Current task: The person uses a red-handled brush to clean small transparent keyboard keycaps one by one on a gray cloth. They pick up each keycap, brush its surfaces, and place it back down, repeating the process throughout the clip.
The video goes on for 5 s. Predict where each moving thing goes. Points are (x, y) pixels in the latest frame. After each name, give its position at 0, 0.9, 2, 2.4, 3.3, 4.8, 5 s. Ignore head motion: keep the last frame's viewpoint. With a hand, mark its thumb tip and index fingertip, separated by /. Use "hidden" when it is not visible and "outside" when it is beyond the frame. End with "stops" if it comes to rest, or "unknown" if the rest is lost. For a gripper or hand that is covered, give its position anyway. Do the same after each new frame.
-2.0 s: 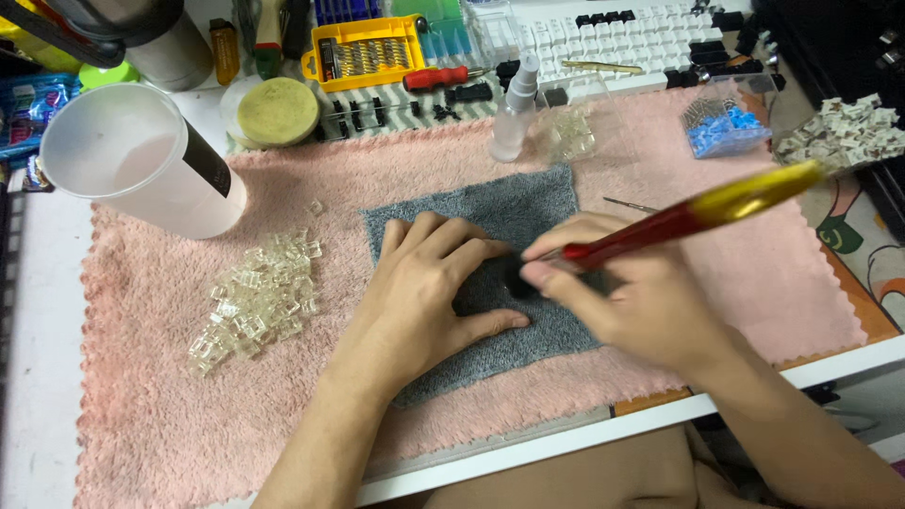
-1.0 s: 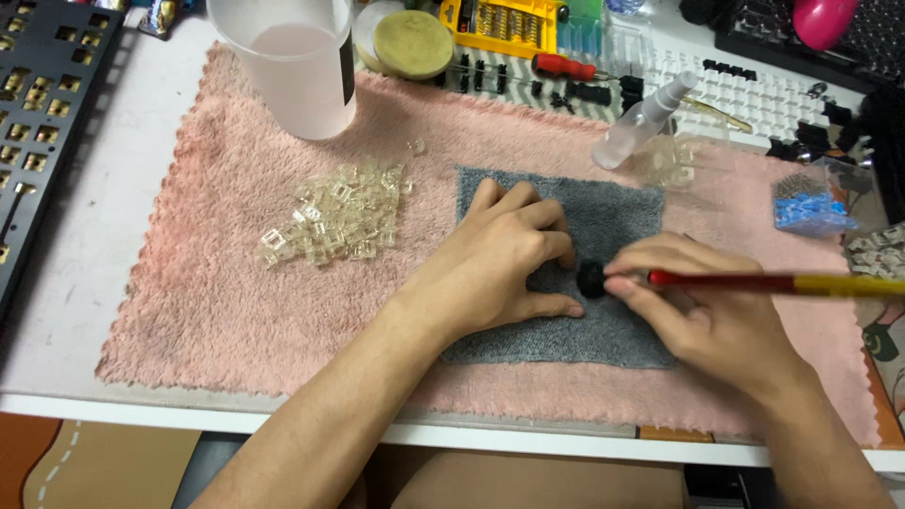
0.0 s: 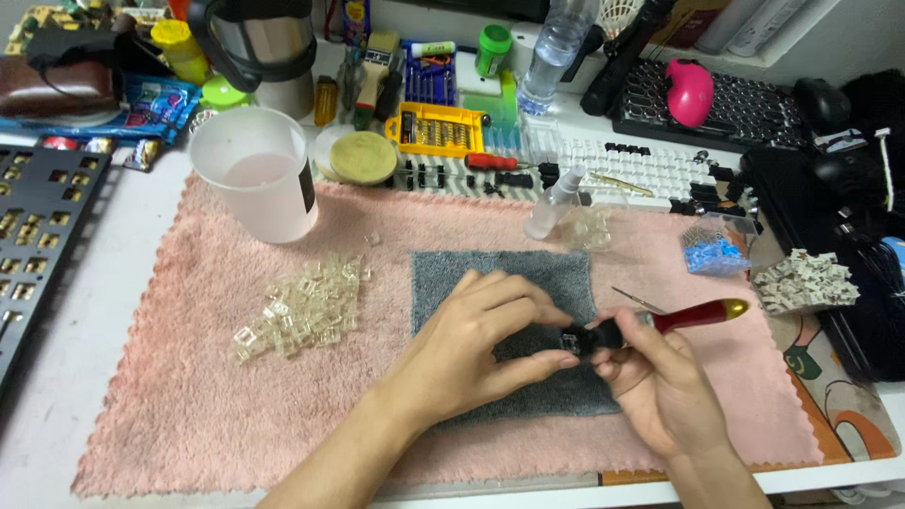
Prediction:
red-handled brush: (667, 321) (639, 335) (700, 306) (725, 326) (644, 393) (651, 386) (658, 382)
left hand: (572, 365)/(566, 330) (559, 349)/(570, 323) (490, 316)/(482, 307) (522, 358)/(533, 331) (508, 365)/(508, 316) stops
right hand: (624, 315)/(603, 318) (569, 343)/(555, 341) (633, 290)/(602, 294) (613, 333)/(618, 317) (529, 368)/(519, 349) (523, 371)/(515, 353) (534, 352)/(529, 340)

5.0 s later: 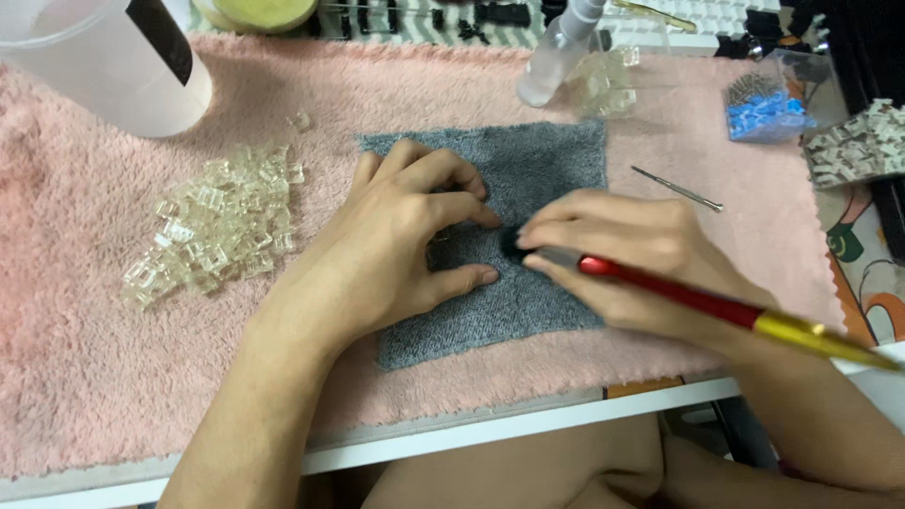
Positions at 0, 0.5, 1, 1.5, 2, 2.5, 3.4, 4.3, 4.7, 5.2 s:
red-handled brush: (693, 300) (709, 298) (759, 237) (757, 218) (763, 227) (766, 239) (729, 241) (716, 282) (718, 293) (740, 252)
small transparent keycap: hidden hidden (550, 216) (550, 216) (570, 174) (554, 204) (534, 241) (536, 246) (541, 245) (550, 241)
left hand: (494, 283)/(495, 228) (493, 285)/(497, 228) (522, 278)/(528, 203) (521, 247)/(521, 201) (547, 204)/(563, 164) (536, 248)/(534, 242) (533, 266)/(525, 245) (525, 268)/(532, 254) (526, 264)/(537, 245) (535, 265)/(547, 248)
right hand: (529, 265)/(523, 251) (545, 274)/(537, 253) (583, 236)/(579, 208) (653, 197)/(621, 188) (654, 205)/(642, 179) (661, 216)/(650, 207) (614, 220)/(606, 207) (578, 262)/(574, 261) (572, 281)/(586, 283) (621, 221)/(615, 207)

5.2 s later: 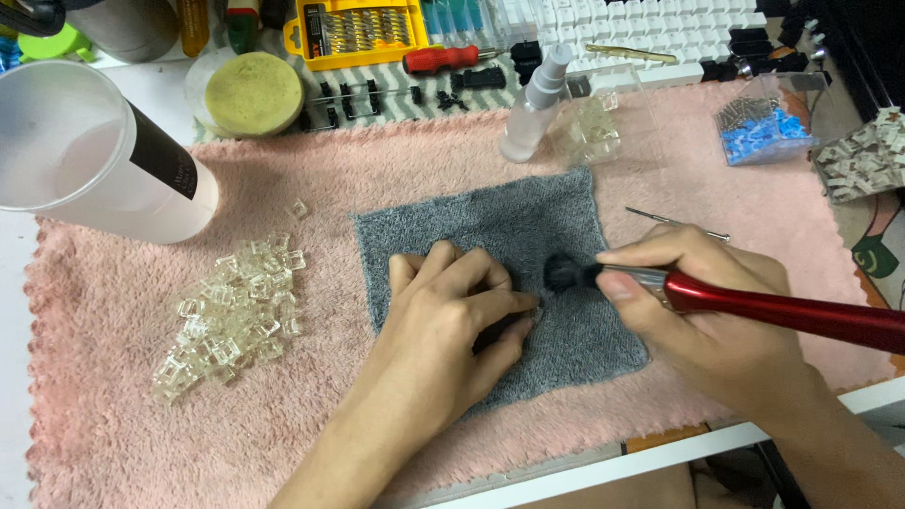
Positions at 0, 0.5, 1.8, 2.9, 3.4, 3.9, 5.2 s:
red-handled brush: (735, 304) (721, 399) (819, 163) (771, 259) (668, 268) (617, 272) (646, 359)
left hand: (530, 327)/(540, 309) (547, 320)/(520, 320) (493, 283)/(487, 261) (487, 336)/(508, 309) (483, 345)/(475, 308) (477, 348)/(474, 311) (490, 363)/(476, 311)
right hand: (610, 278)/(604, 262) (579, 344)/(585, 304) (660, 165)/(640, 173) (675, 248)/(650, 254) (527, 308)/(524, 296) (507, 304)/(518, 293) (508, 356)/(507, 333)

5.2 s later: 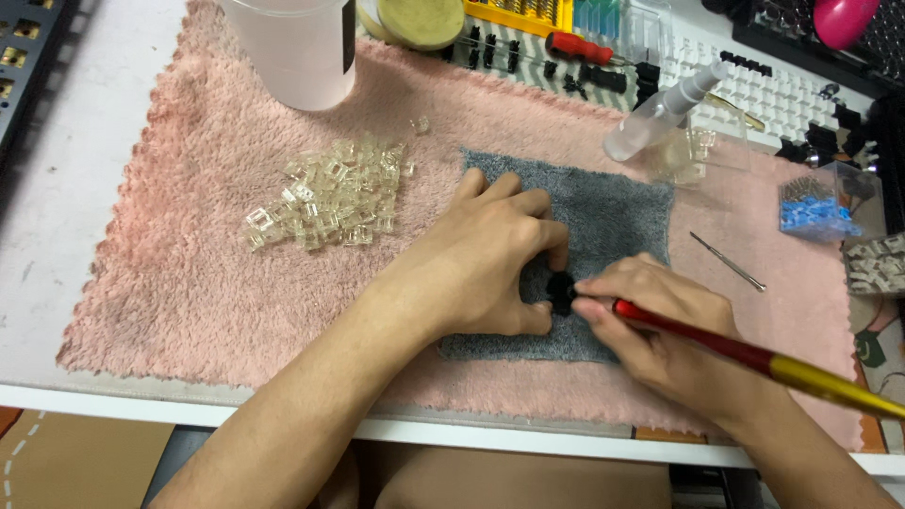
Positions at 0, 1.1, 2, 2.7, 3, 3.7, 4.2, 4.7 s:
red-handled brush: (714, 344) (761, 351) (773, 379) (808, 364) (725, 391) (769, 337) (772, 332) (769, 325)
left hand: (546, 322)/(547, 273) (595, 324)/(574, 270) (580, 301)/(579, 287) (576, 293)/(585, 282) (559, 305)/(581, 280) (569, 303)/(569, 278) (583, 326)/(581, 269) (576, 306)/(568, 296)
right hand: (578, 314)/(583, 294) (648, 307)/(633, 284) (661, 324)/(654, 300) (686, 308)/(677, 285) (624, 320)/(621, 301) (650, 291)/(632, 283) (660, 287)/(640, 290) (656, 284)/(639, 286)

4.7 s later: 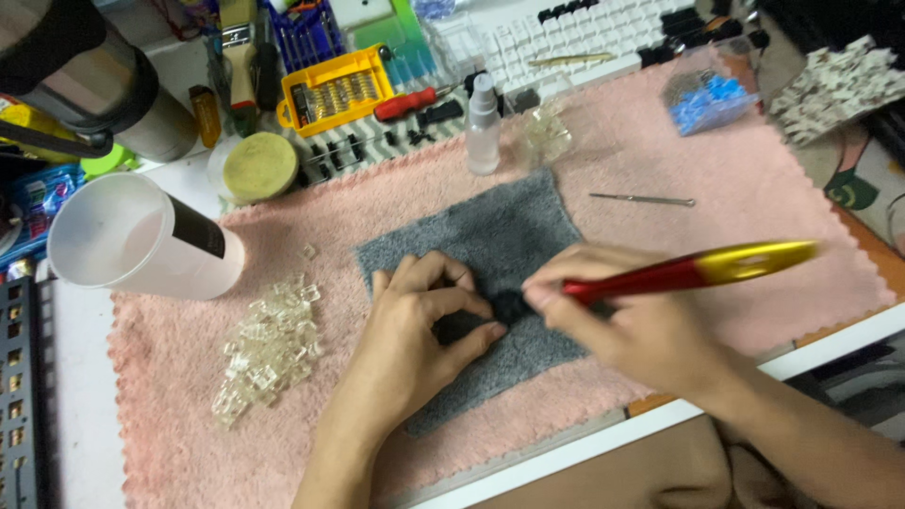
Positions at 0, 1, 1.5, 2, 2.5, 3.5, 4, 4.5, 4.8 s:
red-handled brush: (651, 279) (635, 86) (658, 198) (680, 267) (614, 381) (624, 352) (610, 366) (616, 361) (621, 320)
small transparent keycap: hidden (415, 330) (428, 329) (496, 324) (496, 323) (498, 322) (498, 317) (493, 315) (491, 313)
left hand: (503, 333)/(492, 329) (403, 310)/(407, 303) (429, 343)/(434, 320) (498, 356)/(492, 308) (492, 353)/(481, 317) (509, 347)/(482, 301) (503, 342)/(486, 301) stops
right hand: (533, 295)/(529, 299) (578, 91)/(562, 85) (600, 203)/(568, 201) (578, 293)/(560, 264) (522, 373)/(500, 356) (522, 337)/(509, 319) (521, 346)/(512, 329) (505, 356)/(495, 340) (523, 344)/(513, 332)

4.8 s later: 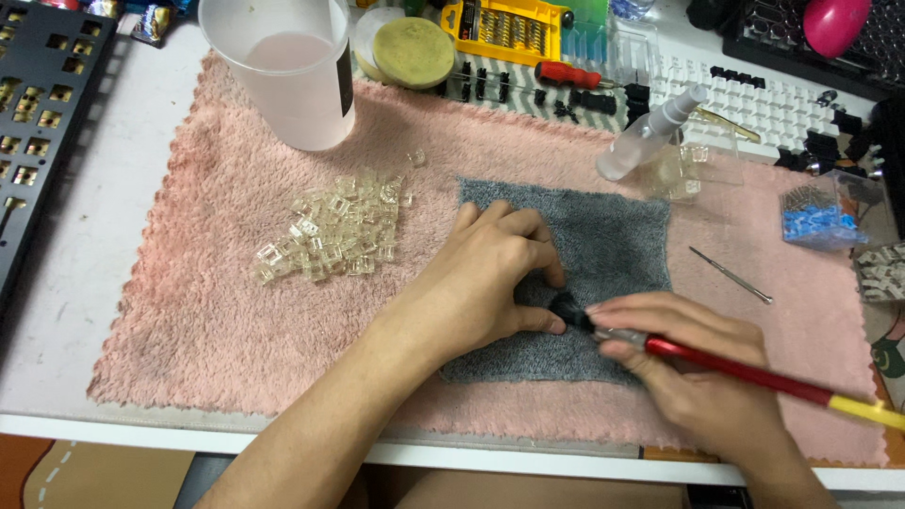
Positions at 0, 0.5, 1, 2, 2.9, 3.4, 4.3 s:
red-handled brush: (724, 366) (751, 341) (793, 388) (800, 387) (813, 350) (814, 342) (806, 337)
small transparent keycap: (574, 303) (578, 298) (612, 267) (617, 270) (620, 283) (626, 272) (616, 266)
left hand: (559, 336)/(557, 288) (580, 316)/(576, 295) (607, 283)/(621, 259) (610, 280)/(623, 265) (613, 293)/(620, 269) (613, 286)/(632, 252) (609, 272)/(630, 228)
right hand: (602, 345)/(595, 330) (654, 328)/(643, 308) (666, 335)/(669, 315) (666, 324)/(667, 296) (683, 322)/(676, 301) (700, 312)/(695, 290) (692, 311)/(684, 288)

